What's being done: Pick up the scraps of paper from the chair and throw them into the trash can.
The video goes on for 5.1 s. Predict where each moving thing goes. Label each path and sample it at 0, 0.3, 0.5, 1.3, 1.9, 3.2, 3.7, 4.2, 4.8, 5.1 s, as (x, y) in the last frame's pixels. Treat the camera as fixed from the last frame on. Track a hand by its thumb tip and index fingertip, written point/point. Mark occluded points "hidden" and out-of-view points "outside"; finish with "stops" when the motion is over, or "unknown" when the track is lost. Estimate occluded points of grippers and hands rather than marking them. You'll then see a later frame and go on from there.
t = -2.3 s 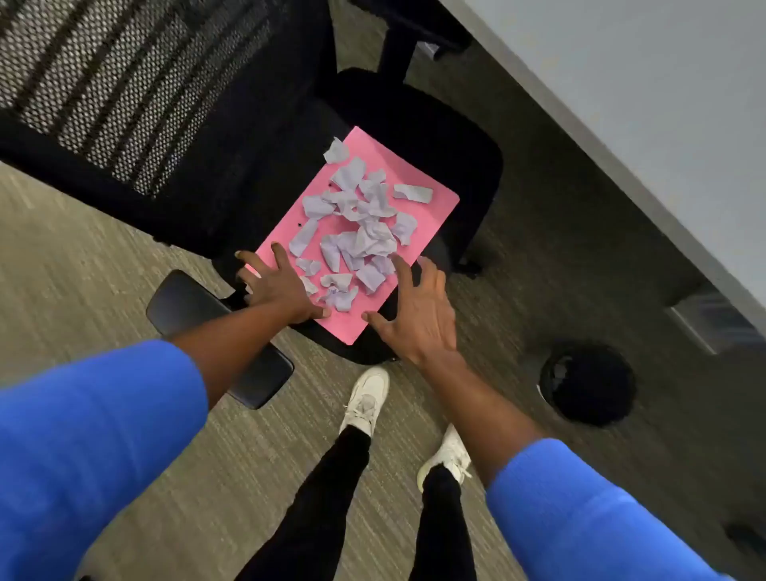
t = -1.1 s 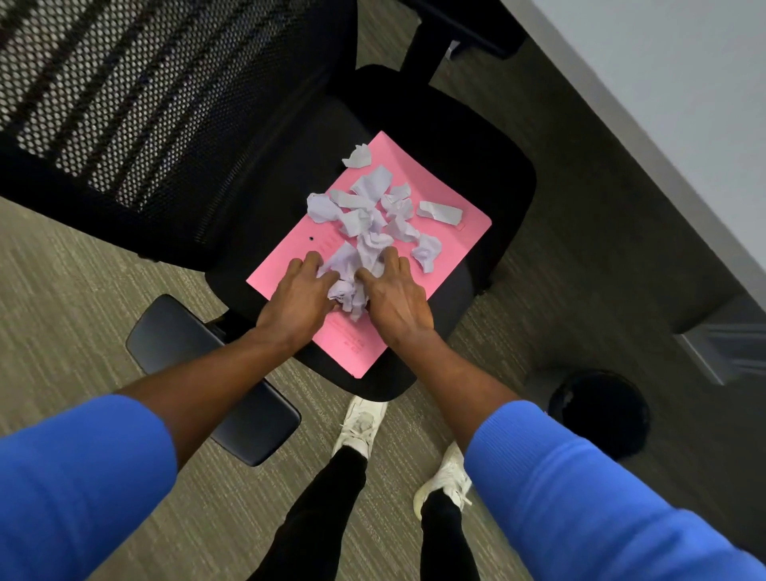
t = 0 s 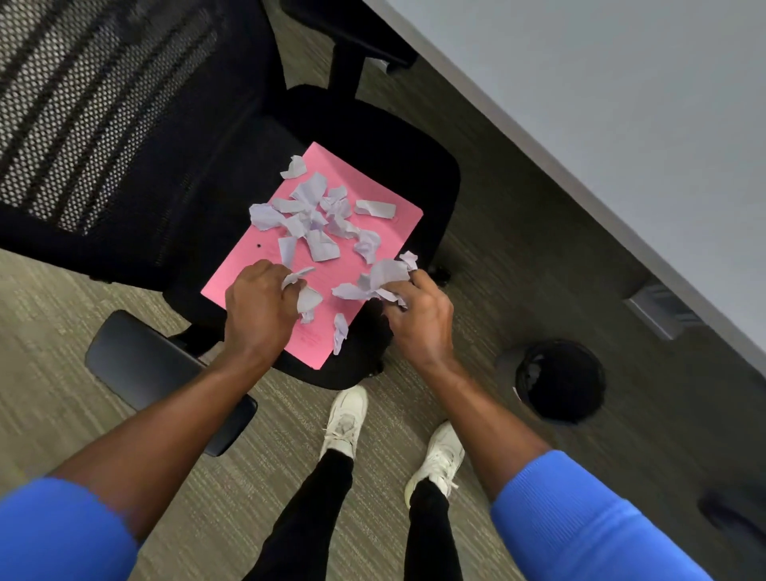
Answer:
bunch of white paper scraps: (300, 292) (365, 307) (420, 329) (546, 385) (535, 380) stops
bunch of white paper scraps: (381, 281) (436, 307) (486, 332) (581, 393) (540, 372) stops
bunch of white paper scraps: (283, 218) (283, 218) (283, 218) (283, 218) (283, 218) (283, 218) (283, 218) (275, 221) (295, 250) (291, 258)
bunch of white paper scraps: (351, 228) (351, 228) (351, 228) (351, 228) (351, 228) (351, 228) (333, 217) (329, 223) (349, 230) (373, 242)
left hand: (295, 279)/(286, 285) (369, 304)/(360, 308) (435, 336)/(425, 338) (576, 397)/(572, 377) (560, 396)/(552, 377) (338, 325)/(296, 277) (314, 284)/(271, 232) (310, 271)/(290, 205) (298, 260)/(290, 250) (299, 268)/(290, 258)
right hand: (390, 301)/(387, 282) (447, 334)/(451, 314) (507, 365)/(512, 347) (613, 414)/(615, 408) (580, 402)/(589, 385) (360, 286)/(383, 230) (310, 255)/(343, 187) (330, 247)/(331, 213) (355, 238)/(357, 219) (377, 250)/(380, 234)

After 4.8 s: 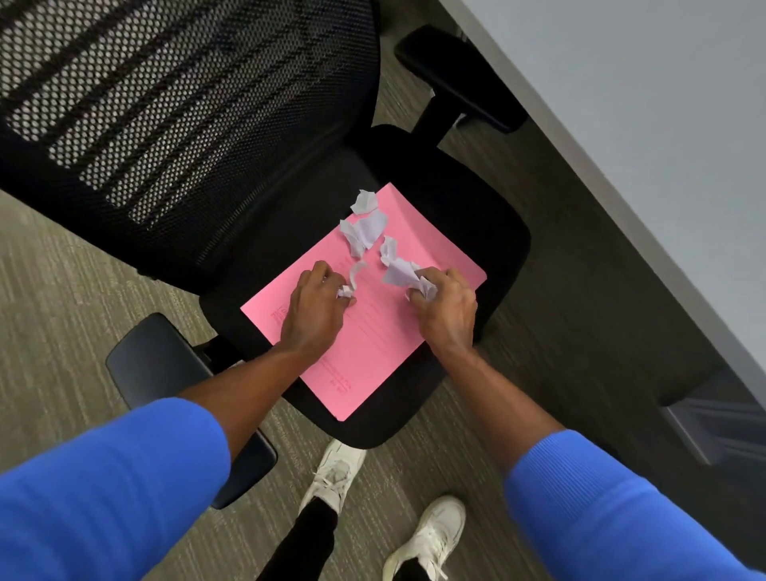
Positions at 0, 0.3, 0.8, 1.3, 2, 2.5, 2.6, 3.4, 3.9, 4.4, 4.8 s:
bunch of white paper scraps: (348, 285) (343, 294) (428, 364) (568, 453) (614, 503) (601, 500) (601, 500) hidden hidden hidden hidden
bunch of white paper scraps: (409, 278) (434, 297) (514, 378) (607, 483) (633, 514) (607, 504) (607, 504) hidden hidden hidden hidden
small bunch of white paper scraps: (364, 224) (364, 224) (364, 224) (364, 224) (364, 224) (364, 224) (364, 224) (364, 224) (364, 224) (357, 231) (367, 258)
small wad of white paper: (388, 250) (388, 250) (388, 250) (388, 250) (388, 250) (388, 250) (388, 250) (388, 250) (388, 250) (380, 236) (394, 259)
left hand: (349, 297)/(343, 284) (350, 306)/(343, 294) (436, 380)/(430, 371) (566, 467)/(560, 451) (617, 512)/(613, 496) (602, 516)/(589, 482) (598, 515)/(583, 492) (478, 368)/(475, 372) (363, 253)/(332, 195) (353, 241)/(363, 206) (351, 253)/(370, 213)
right hand: (414, 288)/(420, 268) (436, 306)/(442, 290) (510, 381)/(513, 374) (602, 483)/(600, 493) (624, 514)/(633, 512) (634, 531)/(636, 518) (631, 532)/(634, 519) (524, 386)/(538, 366) (398, 301)/(425, 249) (381, 257)/(365, 217) (398, 267)/(402, 255)

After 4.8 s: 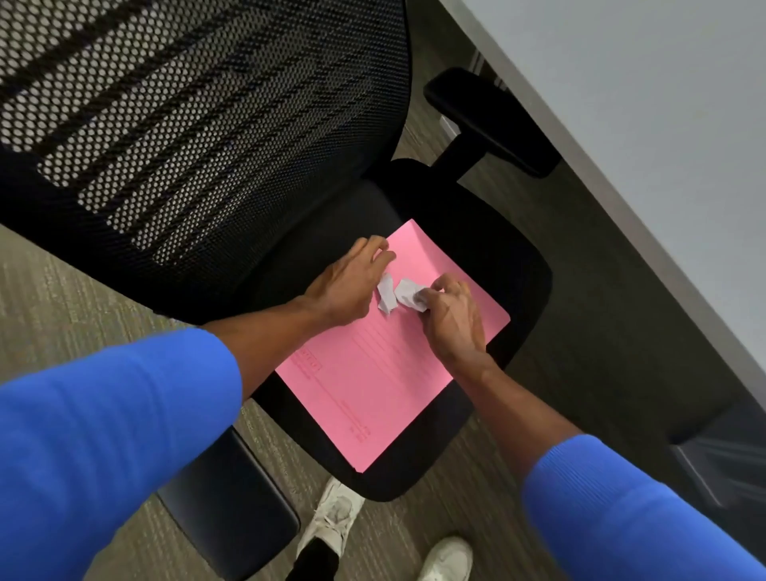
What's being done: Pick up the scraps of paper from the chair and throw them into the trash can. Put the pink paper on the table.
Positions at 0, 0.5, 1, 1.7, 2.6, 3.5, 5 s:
small bunch of white paper scraps: (385, 294) (414, 316) (438, 361) (566, 517) (573, 532) stops
small wad of white paper: (412, 295) (435, 327) (487, 423) (592, 563) (579, 517) stops
pink paper folder: (383, 345) (383, 345) (383, 345) (383, 345) (383, 345) (383, 345) (426, 387)
left hand: (370, 289)/(391, 250) (405, 323)/(414, 306) (435, 378)/(439, 373) (600, 551)/(600, 540) outside/(611, 542) (528, 478)/(523, 481) (374, 355)/(345, 331)
right hand: (419, 307)/(422, 294) (449, 342)/(442, 325) (499, 442)/(501, 428) outside outside (563, 492)/(563, 482) (495, 444)/(517, 407)

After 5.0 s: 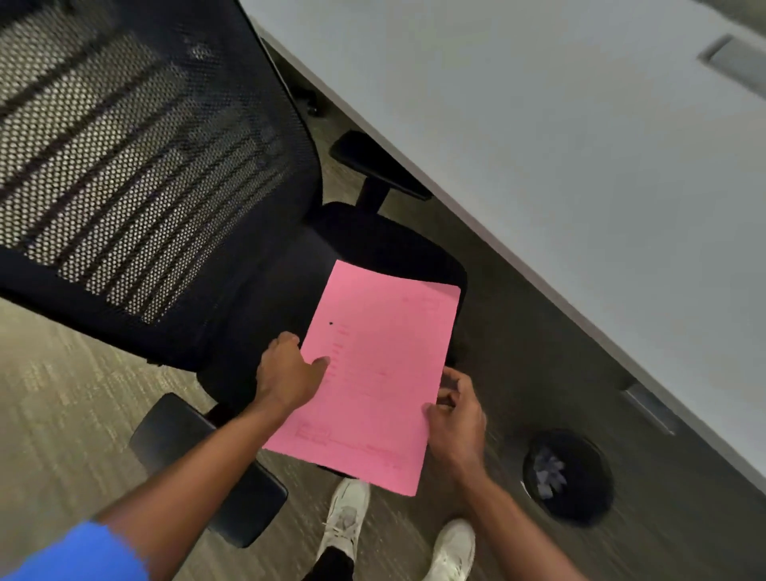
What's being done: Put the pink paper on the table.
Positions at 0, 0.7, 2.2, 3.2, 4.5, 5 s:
pink paper folder: (371, 375) (539, 436) (635, 151) (644, 66) (630, 52) (659, 23)
left hand: (325, 359)/(301, 346) (494, 444)/(473, 402) (571, 124)/(564, 73) (603, 49)/(618, 31) (600, 20)/(613, 12) (626, 22)/(624, 12)
right hand: (429, 405)/(440, 373) (656, 498)/(682, 441) (759, 174)/outside (700, 95)/(749, 38) (671, 71)/(687, 60) (697, 83)/(722, 59)

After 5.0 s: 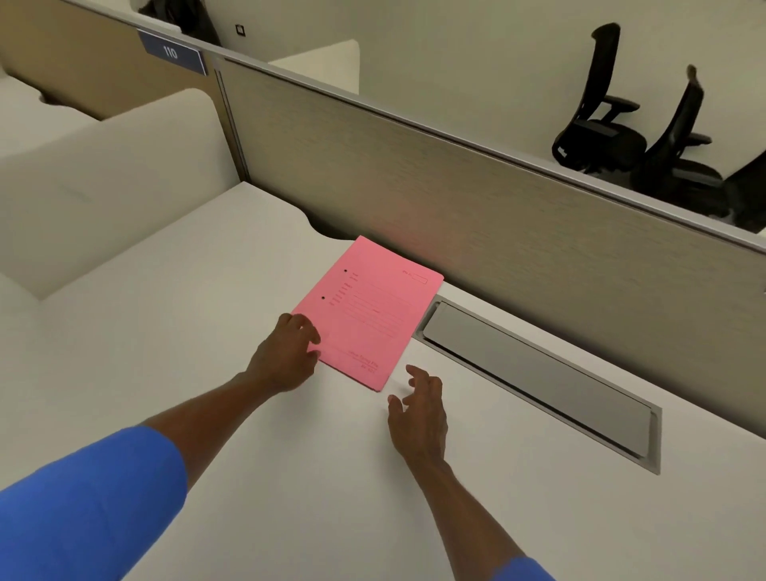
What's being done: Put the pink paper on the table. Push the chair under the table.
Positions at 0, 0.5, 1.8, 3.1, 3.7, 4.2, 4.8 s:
left hand: (314, 352)/(315, 336) (212, 569)/(218, 580) outside unknown
right hand: (394, 397)/(409, 368) (385, 556)/(395, 516) outside outside outside outside unknown

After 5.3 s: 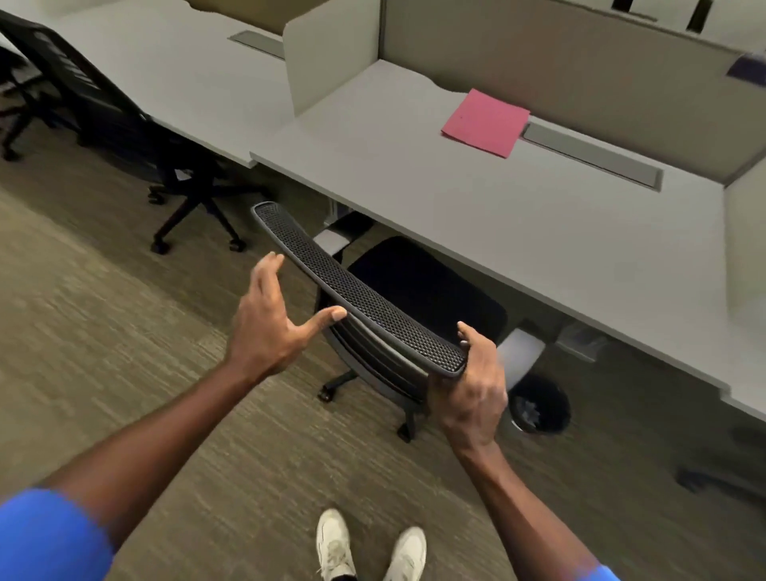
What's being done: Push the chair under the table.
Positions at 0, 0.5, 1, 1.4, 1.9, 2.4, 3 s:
black mesh-back office chair: (383, 321) (394, 326) (407, 306) (433, 288) (456, 266) stops
left hand: (340, 310)/(281, 256) (335, 282)/(317, 222) (367, 269)/(352, 226) (408, 243)/(383, 211) (431, 222)/(407, 193) stops
right hand: (432, 355)/(465, 327) (420, 344)/(468, 330) (456, 320)/(498, 309) (490, 288)/(526, 279) (509, 258)/(542, 251) (510, 258)/(547, 253) (527, 247)/(551, 250)

